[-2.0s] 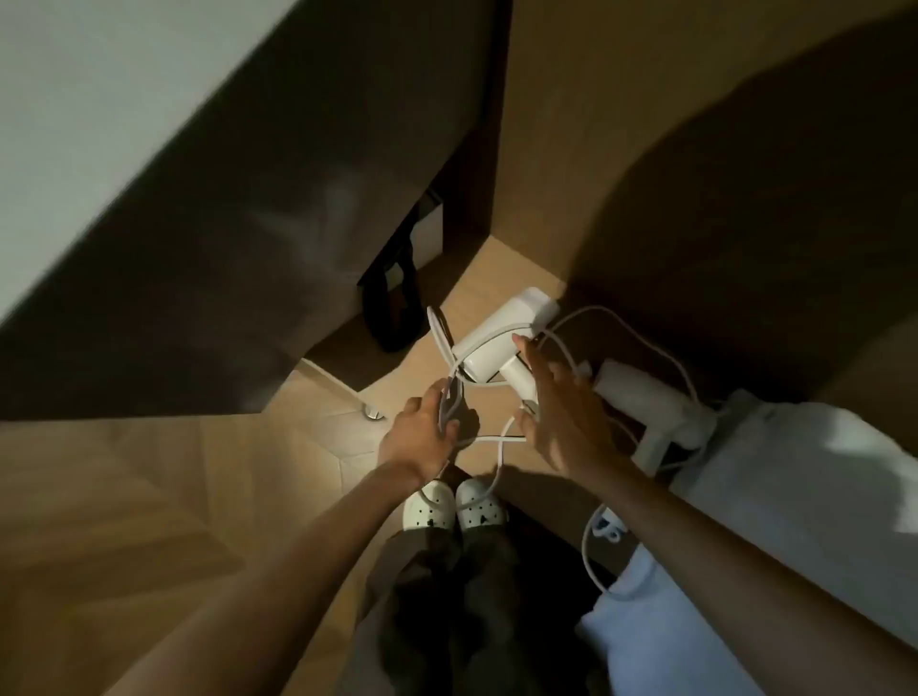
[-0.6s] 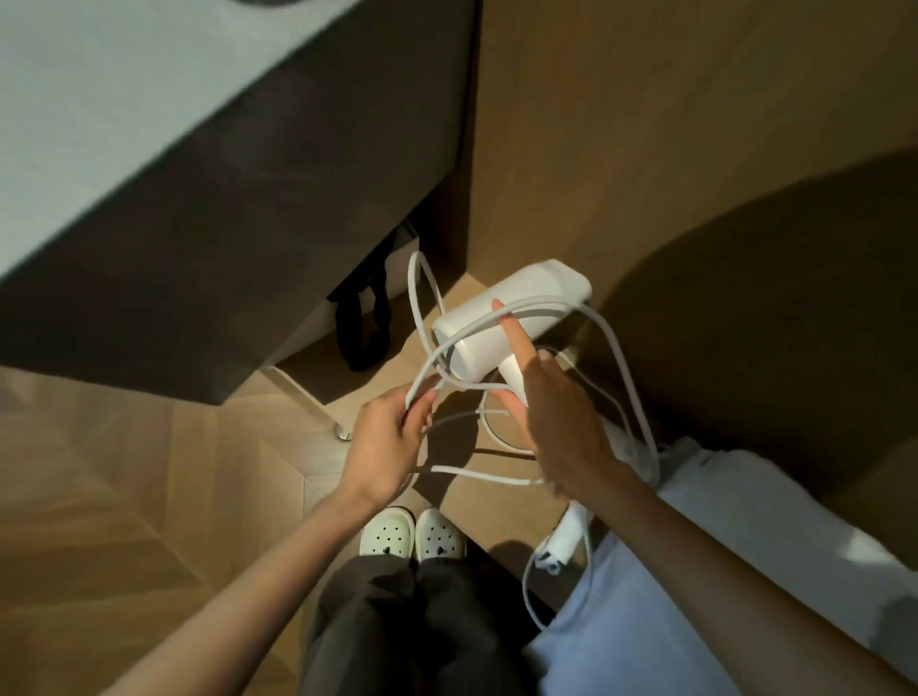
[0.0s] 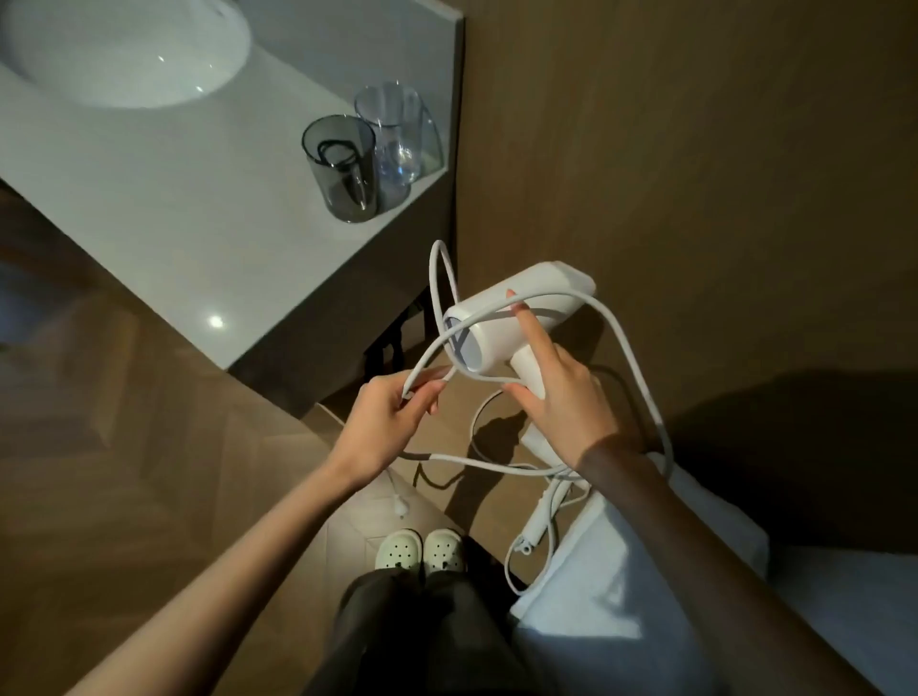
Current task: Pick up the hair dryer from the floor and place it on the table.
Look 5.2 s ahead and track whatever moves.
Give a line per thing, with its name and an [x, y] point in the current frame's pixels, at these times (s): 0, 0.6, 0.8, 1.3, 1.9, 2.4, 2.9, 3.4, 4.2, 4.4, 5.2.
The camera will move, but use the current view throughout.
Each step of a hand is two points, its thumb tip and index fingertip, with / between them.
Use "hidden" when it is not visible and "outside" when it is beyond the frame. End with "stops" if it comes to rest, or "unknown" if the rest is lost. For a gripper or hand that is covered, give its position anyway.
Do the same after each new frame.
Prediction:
white hair dryer with grey rear grille: [516, 323] [359, 405] [243, 433] outside outside outside outside outside outside outside outside
left hand: [441, 381]/[442, 415] [255, 510]/[250, 560] [94, 558]/[59, 624] outside outside outside outside outside outside outside outside
right hand: [505, 382]/[518, 295] [335, 500]/[307, 399] [187, 543]/[133, 443] outside outside outside outside outside outside outside outside

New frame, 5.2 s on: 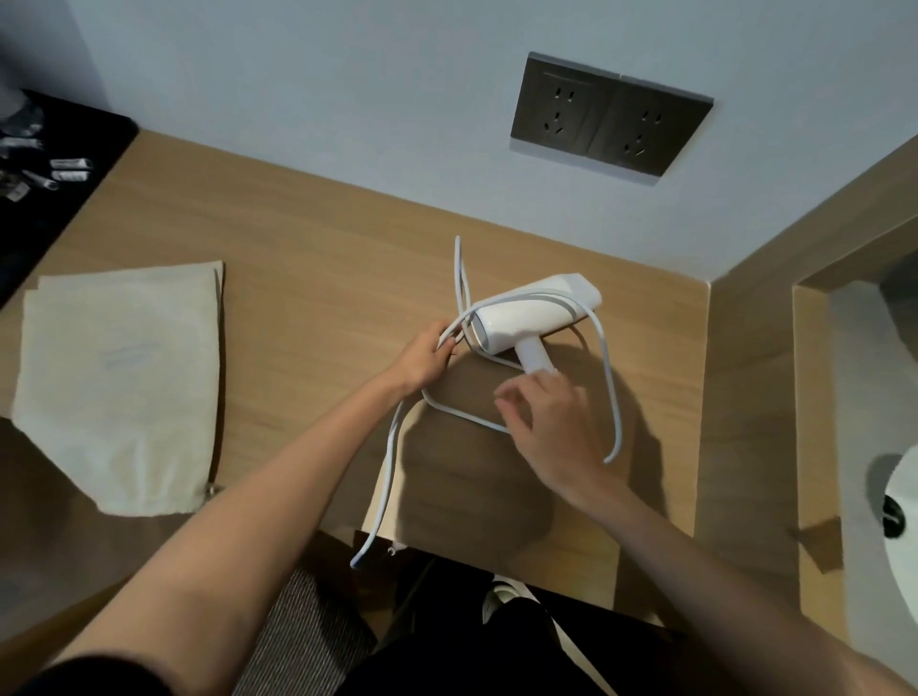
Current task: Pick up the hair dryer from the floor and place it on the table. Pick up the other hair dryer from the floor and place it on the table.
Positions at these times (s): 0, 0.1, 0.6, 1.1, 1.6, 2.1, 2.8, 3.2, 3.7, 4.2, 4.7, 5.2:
left hand: [449, 339]/[456, 331] [451, 339]/[456, 332] [470, 344]/[466, 341] [386, 437]/[419, 439] [361, 469]/[388, 476] [380, 382]/[390, 380] [397, 369]/[373, 306] [444, 484]/[434, 417] outside outside unknown
right hand: [500, 396]/[499, 390] [451, 435]/[457, 438] [381, 463]/[382, 470] [421, 389]/[421, 400] [505, 286]/[492, 304] [527, 377]/[521, 388] [539, 365]/[548, 380] [582, 488]/[584, 493] outside outside unknown

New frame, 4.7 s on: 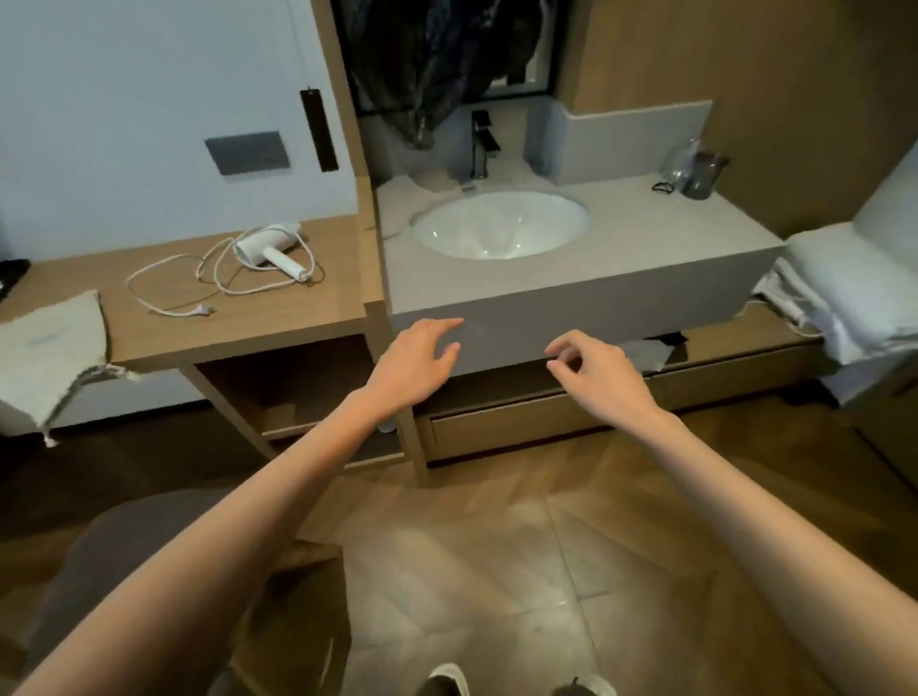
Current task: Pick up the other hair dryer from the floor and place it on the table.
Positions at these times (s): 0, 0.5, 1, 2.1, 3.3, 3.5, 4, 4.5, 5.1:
white folding hair dryer with yellow warning label: hidden [760, 289] [760, 289] [760, 289] [760, 289] [760, 289] [758, 286] [754, 284] [787, 233]
left hand: [458, 342]/[462, 313] [817, 372]/[811, 344] outside/[917, 289] [853, 230]/[835, 218] [765, 304]/[758, 274] [757, 306]/[755, 274] [755, 301]/[756, 267] [742, 302]/[745, 273] [777, 259]/[784, 220]
right hand: [548, 358]/[545, 350] outside/[912, 413] outside [915, 241]/[908, 234] [782, 304]/[784, 282] [777, 310]/[779, 285] [774, 316]/[773, 291] [772, 303]/[770, 281] [812, 255]/[805, 236]

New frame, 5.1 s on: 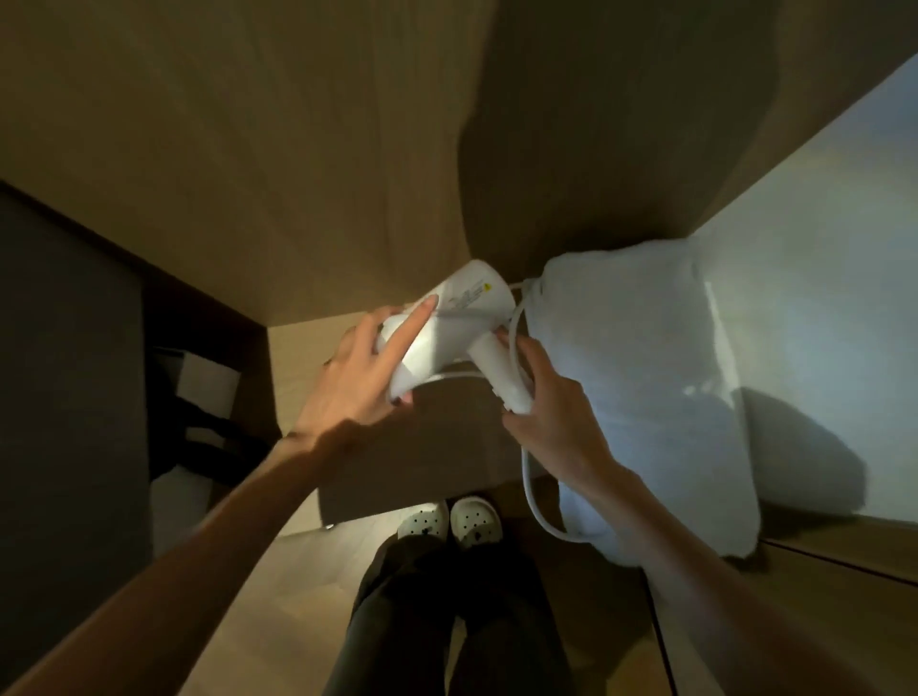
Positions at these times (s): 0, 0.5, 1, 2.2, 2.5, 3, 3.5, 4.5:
white folding hair dryer with yellow warning label: [456, 323] [460, 362] outside hidden hidden hidden hidden hidden
left hand: [407, 400]/[430, 300] [388, 511]/[393, 354] outside unknown
right hand: [490, 409]/[501, 338] [534, 526]/[557, 387] outside unknown

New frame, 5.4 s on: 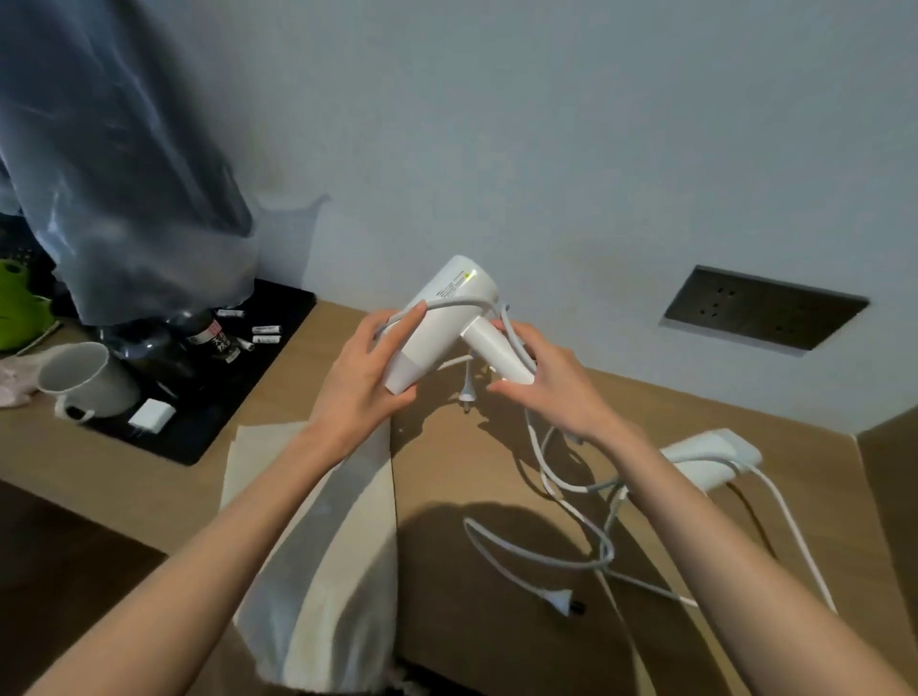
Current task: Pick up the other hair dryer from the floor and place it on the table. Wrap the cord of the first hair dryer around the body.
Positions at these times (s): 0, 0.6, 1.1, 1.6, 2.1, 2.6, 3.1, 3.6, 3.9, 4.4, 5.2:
white folding hair dryer with yellow warning label: [448, 319] [430, 343] [466, 369] [477, 364] [469, 363] stops
beige cloth drawstring bag: [318, 552] [318, 552] [318, 552] [318, 552] [318, 552] [279, 558] [341, 616] [510, 615] [673, 633] outside outside
left hand: [410, 386]/[417, 303] [377, 388]/[405, 324] [430, 406]/[442, 356] [450, 399]/[453, 354] [371, 433]/[382, 403] [320, 481]/[331, 452] [342, 499]/[354, 461] [481, 505]/[501, 460] [670, 546]/[713, 499] [915, 593]/outside [765, 501]/[805, 464]
right hand: [487, 386]/[490, 324] [434, 405]/[456, 359] [480, 423]/[491, 385] [489, 414]/[510, 386] [403, 486]/[403, 471] [318, 535]/[352, 536] [379, 521]/[367, 563] [579, 557]/[573, 519] [829, 610]/[825, 562] outside [847, 538]/[867, 496]

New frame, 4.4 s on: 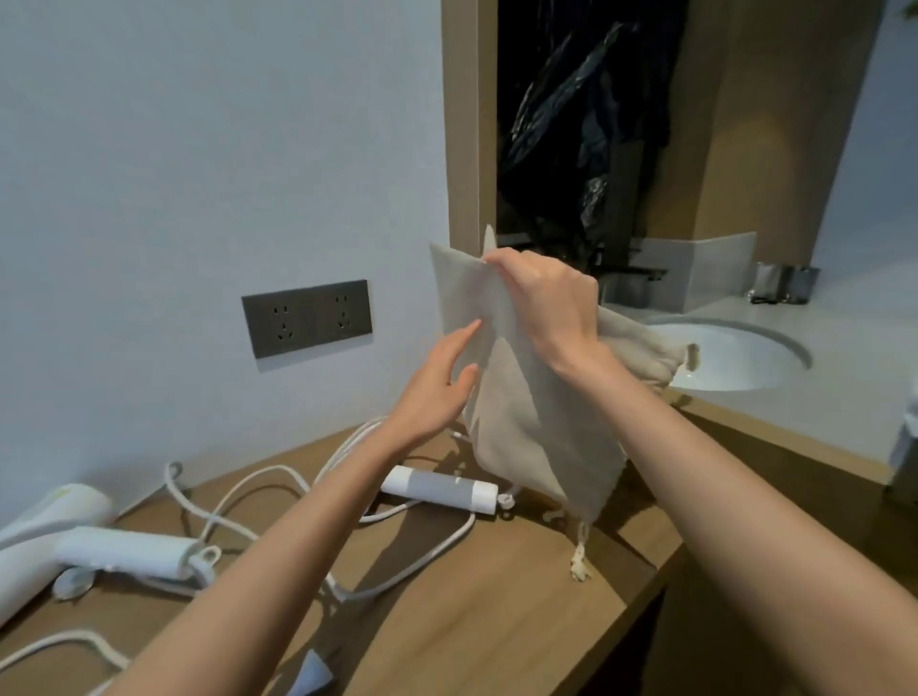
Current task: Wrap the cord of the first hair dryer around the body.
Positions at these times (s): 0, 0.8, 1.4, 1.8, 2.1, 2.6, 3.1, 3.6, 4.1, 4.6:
white folding hair dryer with yellow warning label: [50, 548] [50, 548] [50, 548] [30, 556] [20, 566] outside outside outside outside outside
left hand: [478, 361]/[477, 317] [386, 389]/[387, 350] outside outside outside outside outside outside outside outside
right hand: [504, 279]/[491, 261] [432, 363]/[417, 332] [110, 567]/[103, 534] [99, 566]/[121, 530] [89, 581]/[123, 531] [81, 593]/[84, 528] outside/[33, 543] [36, 569]/[77, 493] [4, 554]/[17, 543] outside

